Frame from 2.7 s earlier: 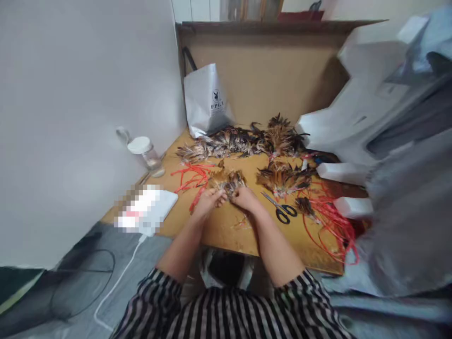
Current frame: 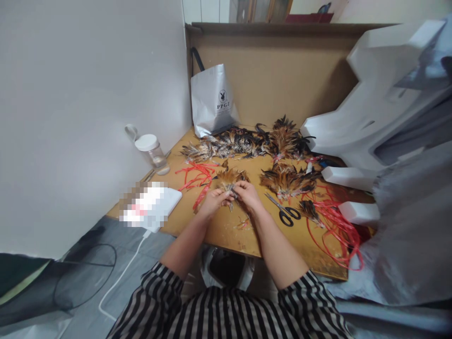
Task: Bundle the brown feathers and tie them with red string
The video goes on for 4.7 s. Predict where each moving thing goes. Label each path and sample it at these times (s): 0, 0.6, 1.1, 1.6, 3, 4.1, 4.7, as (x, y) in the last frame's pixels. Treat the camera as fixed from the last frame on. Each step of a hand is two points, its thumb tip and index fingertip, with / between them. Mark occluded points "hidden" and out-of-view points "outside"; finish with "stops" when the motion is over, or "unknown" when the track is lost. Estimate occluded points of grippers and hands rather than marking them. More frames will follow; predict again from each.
bundle of brown feathers: (227, 181) (225, 179) (225, 181) (221, 178) (216, 179) (223, 179) (228, 180)
left hand: (229, 194)/(232, 194) (228, 191)/(229, 192) (228, 192)/(230, 195) (225, 189)/(225, 193) (222, 187)/(222, 187) (225, 192)/(227, 191) (229, 193)/(232, 195)
right hand: (232, 187)/(234, 189) (231, 187)/(234, 190) (229, 188)/(231, 190) (227, 191)/(230, 193) (237, 195)/(237, 197) (233, 188)/(231, 187) (232, 188)/(234, 191)

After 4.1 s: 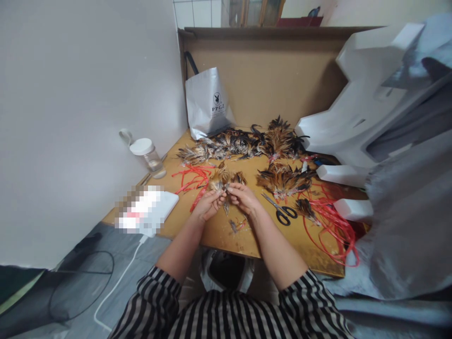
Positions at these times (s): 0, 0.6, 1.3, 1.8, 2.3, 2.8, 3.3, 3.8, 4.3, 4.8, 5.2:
bundle of brown feathers: (219, 181) (224, 182) (221, 183) (222, 183) (223, 183) (226, 182) (228, 183) (227, 183) (212, 179) (210, 180) (218, 180)
left hand: (222, 193)/(224, 192) (225, 194)/(228, 196) (225, 193)/(228, 197) (225, 194)/(228, 198) (227, 195)/(229, 200) (229, 196)/(230, 202) (228, 198)/(228, 202) (225, 195)/(226, 199) (217, 188)/(219, 191) (217, 189)/(219, 188) (223, 191)/(225, 193)
right hand: (229, 190)/(227, 189) (228, 189)/(231, 192) (226, 191)/(229, 194) (229, 191)/(230, 194) (228, 192)/(229, 192) (228, 192)/(230, 195) (225, 194)/(228, 199) (226, 192)/(227, 195) (226, 211)/(229, 211) (232, 186)/(233, 190) (229, 188)/(231, 190)

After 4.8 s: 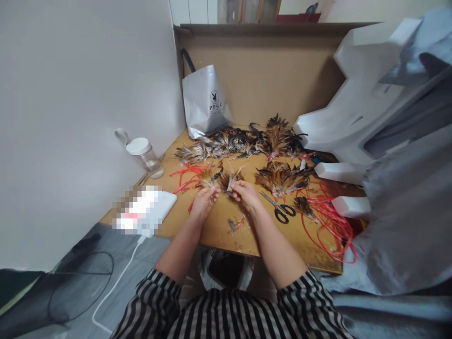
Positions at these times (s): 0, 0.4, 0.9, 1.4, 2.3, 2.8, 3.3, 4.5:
bundle of brown feathers: (208, 179) (216, 179) (219, 179) (217, 179) (221, 179) stops
left hand: (215, 188)/(217, 187) (221, 191)/(224, 192) (223, 193)/(224, 196) (220, 191)/(221, 194) (223, 192)/(223, 196) (224, 192)/(224, 197) stops
right hand: (230, 185)/(231, 189) (227, 188)/(229, 189) (225, 192)/(225, 192) stops

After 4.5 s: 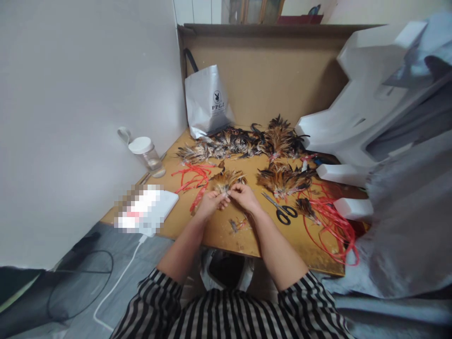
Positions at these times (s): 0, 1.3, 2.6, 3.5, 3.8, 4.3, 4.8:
bundle of brown feathers: (225, 182) (229, 183) (216, 177) (191, 186) (190, 188) (194, 189) (200, 190)
piece of red string: (197, 200) (197, 200) (197, 200) (206, 193) (209, 192) (213, 201) (215, 200)
left hand: (227, 194)/(228, 200) (229, 197)/(229, 203) (221, 189)/(226, 186) (198, 197)/(198, 199) (199, 195)/(199, 195) (201, 198)/(202, 200) (206, 199)/(206, 201)
right hand: (228, 192)/(230, 194) (225, 193)/(228, 196) (223, 198)/(219, 197) (229, 191)/(225, 187) (227, 192)/(223, 190) (226, 192)/(224, 191) (221, 195)/(220, 198)

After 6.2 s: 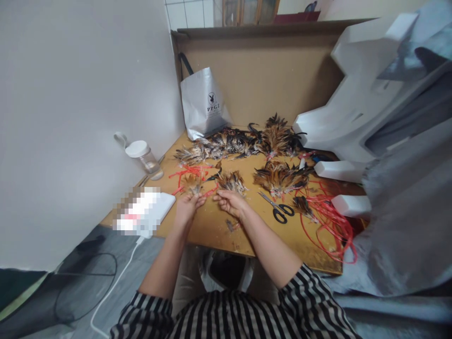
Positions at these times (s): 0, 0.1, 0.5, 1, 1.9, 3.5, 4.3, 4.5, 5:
bundle of brown feathers: (193, 186) (198, 186) (199, 189) (214, 178) (215, 177) (186, 171) (223, 183) (224, 182) (219, 179)
piece of red string: (209, 193) (210, 194) (211, 193) (219, 188) (220, 187) (237, 183) (232, 184) stops
left hand: (200, 196)/(201, 197) (202, 197)/(202, 199) (205, 198)/(205, 199) (217, 186)/(220, 188) (219, 188)/(222, 189) (193, 178)/(193, 179) (225, 197)/(228, 197) (224, 196)/(228, 196) (222, 192)/(223, 192)
right hand: (219, 193)/(218, 193) (219, 194)/(218, 195) (213, 197)/(213, 196) (222, 187)/(222, 187) (223, 187)/(222, 189) (245, 175)/(246, 177) (235, 181)/(237, 183) stops

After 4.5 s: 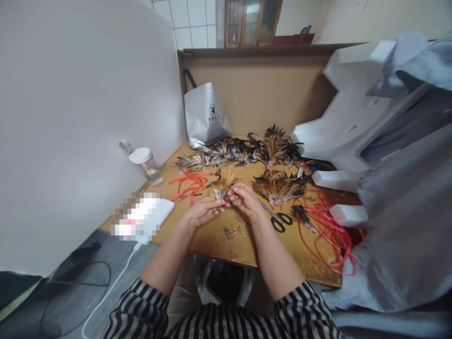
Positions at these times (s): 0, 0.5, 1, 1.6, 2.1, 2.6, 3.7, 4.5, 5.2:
bundle of brown feathers: (222, 188) (217, 186) (222, 186) (227, 189) (228, 189) (223, 190) (229, 210) (218, 206) (215, 193)
piece of red string: (230, 192) (229, 192) (227, 197) (230, 195) (230, 197) (219, 200) (218, 210) (213, 206) (211, 204)
left hand: (222, 203)/(225, 203) (220, 199)/(221, 199) (226, 204)/(222, 209) (219, 204)/(219, 209) (223, 204)/(221, 211) (221, 202)/(218, 207) (220, 216)/(215, 222) (214, 211)/(209, 214) (212, 202)/(212, 207)
right hand: (233, 188)/(234, 190) (232, 189)/(233, 189) (229, 191)/(229, 192) (216, 200)/(223, 205) (219, 198)/(220, 201) (220, 193)/(223, 197) (219, 203)/(219, 204) (216, 204)/(215, 207) (215, 203)/(214, 207)

